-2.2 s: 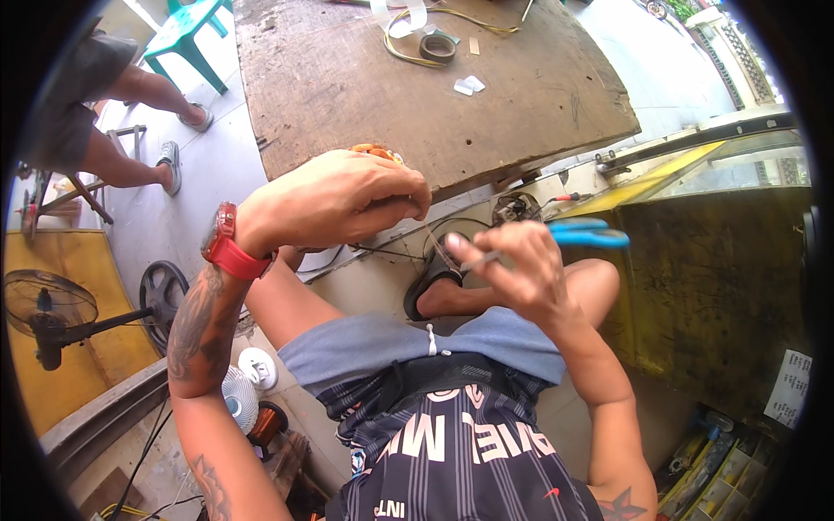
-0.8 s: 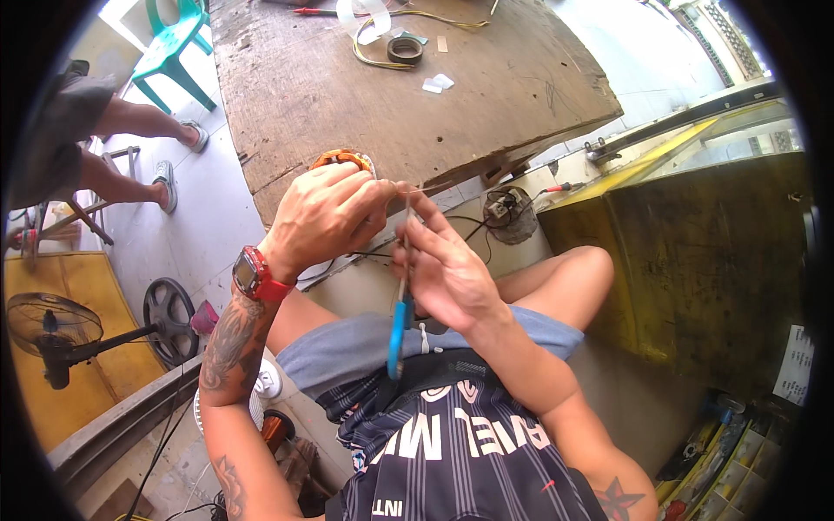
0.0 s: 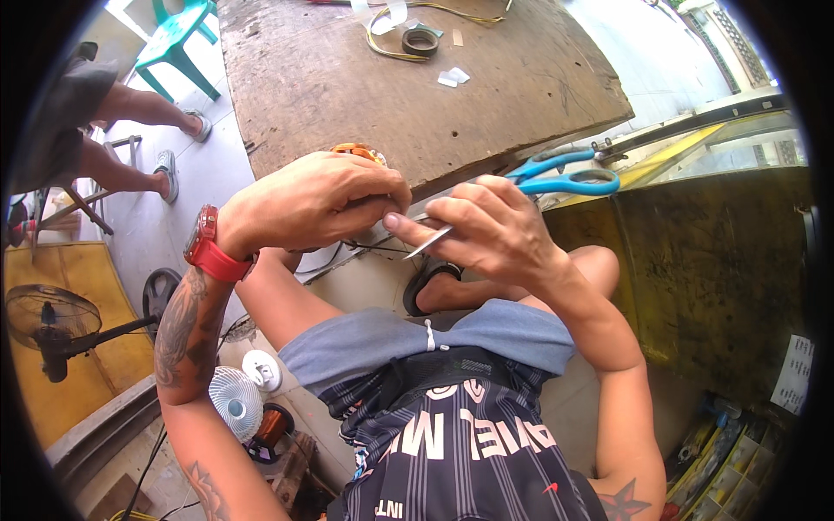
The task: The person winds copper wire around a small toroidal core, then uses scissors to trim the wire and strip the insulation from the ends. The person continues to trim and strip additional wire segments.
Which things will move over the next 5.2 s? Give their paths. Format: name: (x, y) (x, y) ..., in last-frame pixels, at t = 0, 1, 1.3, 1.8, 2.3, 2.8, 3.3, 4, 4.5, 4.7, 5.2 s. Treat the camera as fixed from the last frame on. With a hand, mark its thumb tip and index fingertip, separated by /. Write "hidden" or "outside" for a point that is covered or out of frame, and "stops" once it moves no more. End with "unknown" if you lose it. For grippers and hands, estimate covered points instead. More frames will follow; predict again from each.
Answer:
blue-handled scissors: (502, 198) (514, 257) (426, 269) (448, 290) (517, 259) (437, 281) (435, 302) (523, 247) (523, 234) (486, 223) (422, 288)
left hand: (385, 214)/(389, 206) (391, 218)/(395, 207) (392, 207)/(400, 193) (386, 204)/(404, 188) (389, 214)/(399, 204) (388, 202)/(396, 190) (384, 208)/(408, 185) (389, 215)/(394, 205) (387, 215)/(391, 208) (389, 208)/(391, 198) (378, 209)/(395, 190)
right hand: (435, 266)/(414, 227) (442, 281)/(422, 259) (434, 231)/(420, 205) (478, 220)/(464, 192) (443, 280)/(422, 260) (464, 218)/(446, 193) (449, 223)/(427, 193) (444, 276)/(418, 263) (445, 273)/(419, 251) (423, 230)/(409, 204) (445, 218)/(428, 191)

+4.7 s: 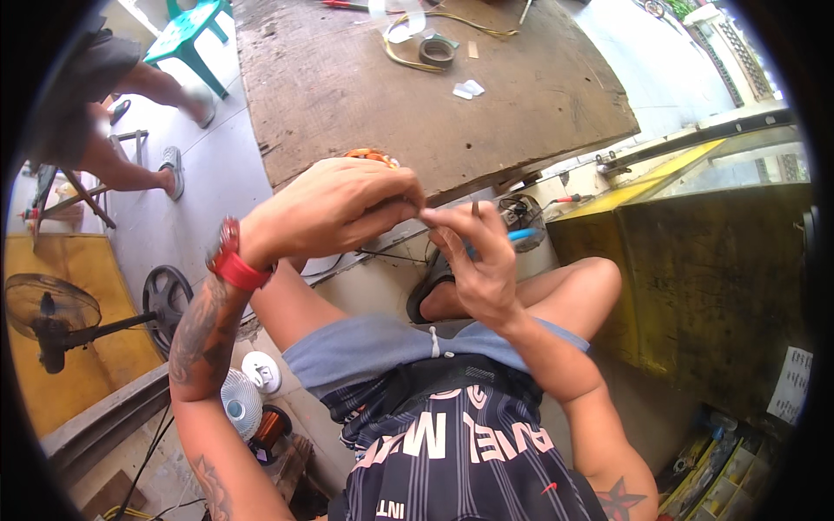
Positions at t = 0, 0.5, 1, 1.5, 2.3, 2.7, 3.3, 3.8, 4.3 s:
blue-handled scissors: (495, 234) (430, 296) (502, 280) (574, 89) (575, 82) stops
copper-wound ring core: (370, 162) (369, 163) (368, 160) (388, 147) (398, 138) (400, 134) (394, 128) stops
bundle of yellow, white and black wires: (412, 65) (412, 65) (412, 65) (412, 65) (412, 65) (412, 65) (411, 65) (424, 7) outside
curled white plastic strip: (397, 18) (397, 18) (397, 18) (397, 18) (397, 18) (397, 18) (397, 18) (405, 18) outside
small teal and black sandpaper piece: (450, 42) (450, 42) (450, 42) (450, 42) (450, 42) (450, 42) (450, 42) (450, 42) (485, 40)
left hand: (402, 217)/(405, 207) (391, 217)/(409, 200) (405, 209)/(415, 184) (422, 181)/(393, 113) (358, 54)/(361, 57) (406, 176)/(394, 140) (400, 67)/(401, 61) outside unknown
right hand: (434, 239)/(422, 213) (456, 229)/(440, 201) (521, 216)/(511, 187) (520, 62)/(521, 46) (416, 113)/(437, 118) (443, 210)/(447, 199) (486, 64)/(470, 49) (501, 58)/(501, 54) (445, 47)/(456, 45)

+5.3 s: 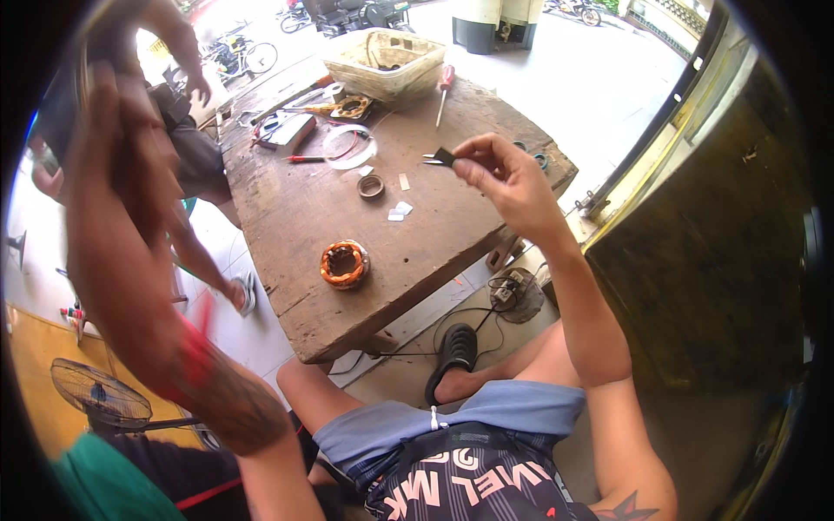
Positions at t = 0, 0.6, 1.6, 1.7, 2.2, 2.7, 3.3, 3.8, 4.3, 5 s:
blue-handled scissors: (519, 154) (519, 154) (489, 281) (479, 276) (448, 281) (448, 278) (486, 169) stops
bundle of yellow, white and black wires: hidden (430, 326) (399, 304) (401, 305) (394, 265) (393, 260) (385, 292) (399, 333) (336, 362) (392, 379)
small teal and black sandpaper piece: (444, 156) (447, 285) (422, 252) (422, 248) (431, 238) (428, 236) (418, 265) (424, 248) (431, 224) (431, 224)
left hand: (128, 152)/(142, 144) (437, 291)/(440, 280) (413, 256)/(403, 243) (414, 250)/(402, 237) (425, 240)/(413, 231) (424, 238)/(413, 231) (418, 269)/(407, 263) (381, 300)/(399, 297) (202, 337)/(211, 320) (298, 329)/(312, 311)
right hand: (456, 170)/(454, 162) (499, 229)/(498, 210) (497, 305)/(478, 282) (486, 325)/(475, 285) (428, 329)/(447, 311) (434, 314)/(449, 305) (486, 184)/(499, 166) (433, 250)/(439, 244) (409, 360)/(406, 351) (472, 329)/(482, 328)

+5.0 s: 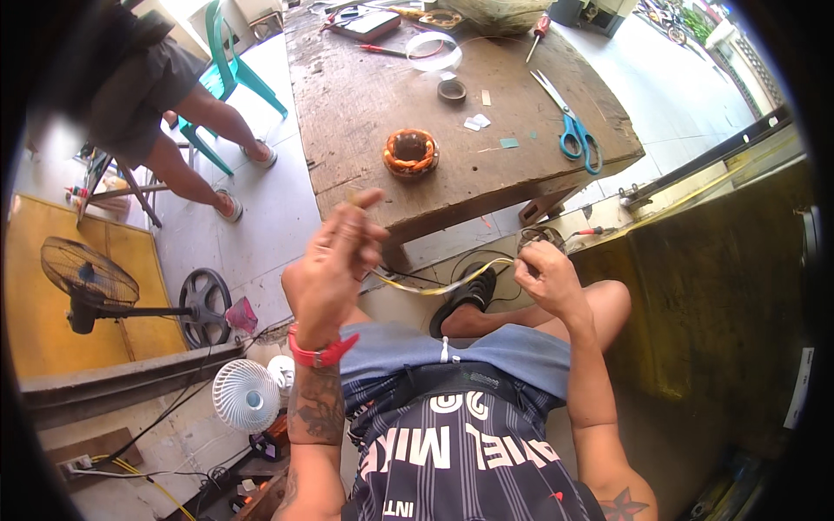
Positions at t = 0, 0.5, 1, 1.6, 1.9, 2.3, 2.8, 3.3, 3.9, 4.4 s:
blue-handled scissors: (567, 115) (567, 115) (567, 115) (563, 112) (574, 117) (486, 251) (462, 251) (458, 252) (473, 238) (453, 250)
bundle of yellow, white and black wires: (430, 289) (442, 271) (450, 292) (448, 309) (437, 303) (437, 294) (432, 292) (431, 288) (425, 291) (424, 290)
left hand: (342, 208)/(359, 194) (429, 255)/(435, 254) (440, 261)/(444, 261) (431, 259)/(435, 257) (423, 251)/(426, 251) (420, 242)/(425, 235) (425, 245)/(427, 233) (422, 252)/(421, 248) (405, 239)/(404, 238) (410, 248)/(415, 239)
right hand: (515, 263)/(523, 266) (471, 252)/(468, 240) (447, 252)/(447, 244) (585, 140)/(597, 127) (588, 145)/(602, 127) (473, 296)/(504, 254) (456, 292)/(485, 250) (449, 299)/(473, 258) (443, 286)/(479, 260) (448, 299)/(483, 247)

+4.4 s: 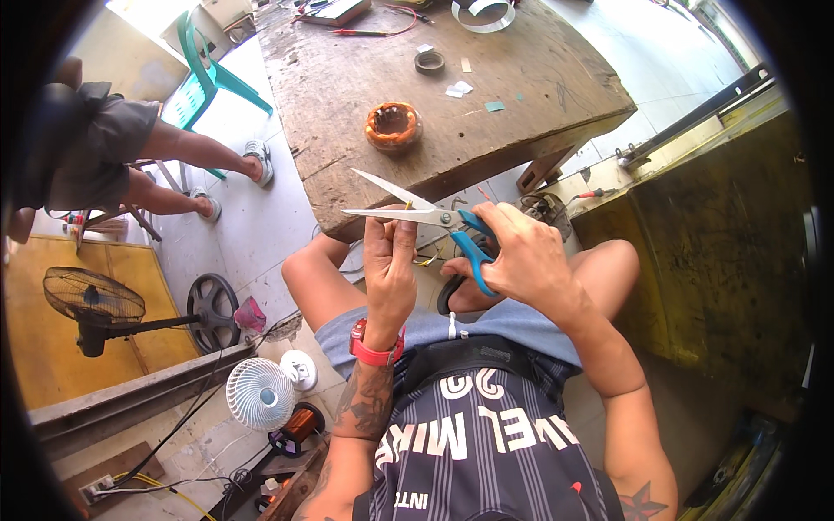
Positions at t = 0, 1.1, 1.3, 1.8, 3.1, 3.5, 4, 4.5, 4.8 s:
blue-handled scissors: (447, 219) (445, 225) (447, 219) (445, 221) (458, 211) (473, 213) (510, 178) (446, 226) (443, 221)
bundle of yellow, white and black wires: (422, 263) (425, 271) (429, 268) (427, 274) (422, 273) (428, 276) (423, 281) (412, 276) (415, 277)
left hand: (403, 222)/(407, 213) (401, 228)/(410, 218) (398, 223)/(406, 216) (385, 216)/(389, 207) (410, 220)/(392, 226) (390, 219)/(393, 207) (367, 218)/(377, 207) (385, 223)/(391, 204) (392, 222)/(400, 213)
right hand: (448, 270)/(479, 214) (448, 275)/(473, 222) (452, 262)/(474, 219) (449, 260)/(473, 224) (433, 261)/(472, 238) (454, 258)/(482, 234) (476, 226)/(477, 198) (448, 281)/(471, 229) (447, 275)/(472, 221)

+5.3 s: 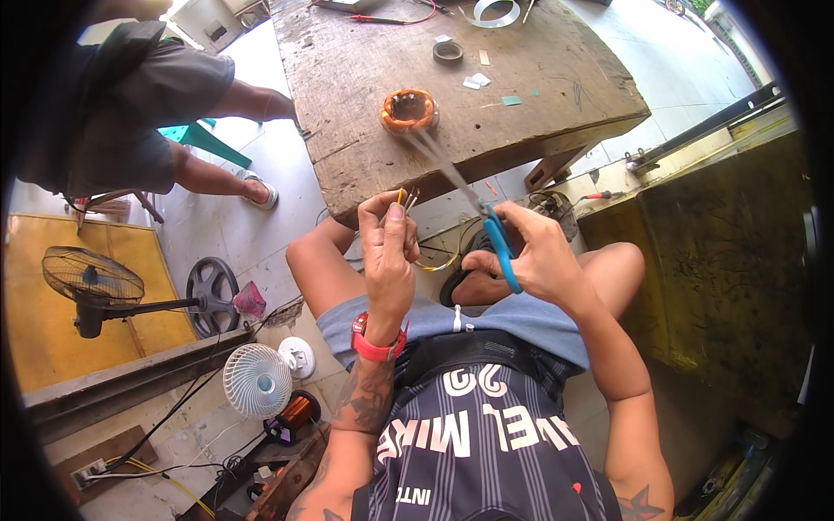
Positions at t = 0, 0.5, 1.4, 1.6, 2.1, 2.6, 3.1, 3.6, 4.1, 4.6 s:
blue-handled scissors: (483, 211) (452, 217) (454, 219) (454, 219) (452, 218) (502, 177) (572, 95) (454, 163) (460, 158) (474, 158)
bundle of yellow, white and black wires: (430, 267) (427, 254) (429, 250) (429, 254) (424, 261) (430, 276) (431, 274) (419, 246) (423, 271) (424, 265)
left hand: (393, 206)/(398, 193) (408, 215)/(405, 211) (410, 220)/(410, 209) (410, 220)/(411, 206) (409, 221)/(409, 215) (390, 215)/(394, 214) (383, 220)/(405, 216) (404, 225)/(412, 228) (399, 235)/(406, 240) (407, 235)/(413, 242)
right hand: (464, 267)/(494, 231) (451, 269)/(479, 219) (456, 266)/(484, 218) (470, 254)/(482, 215) (459, 261)/(477, 222) (470, 217)/(506, 191) (548, 136)/(565, 110) (433, 224)/(435, 189) (412, 226)/(419, 185) (427, 227)/(432, 186)

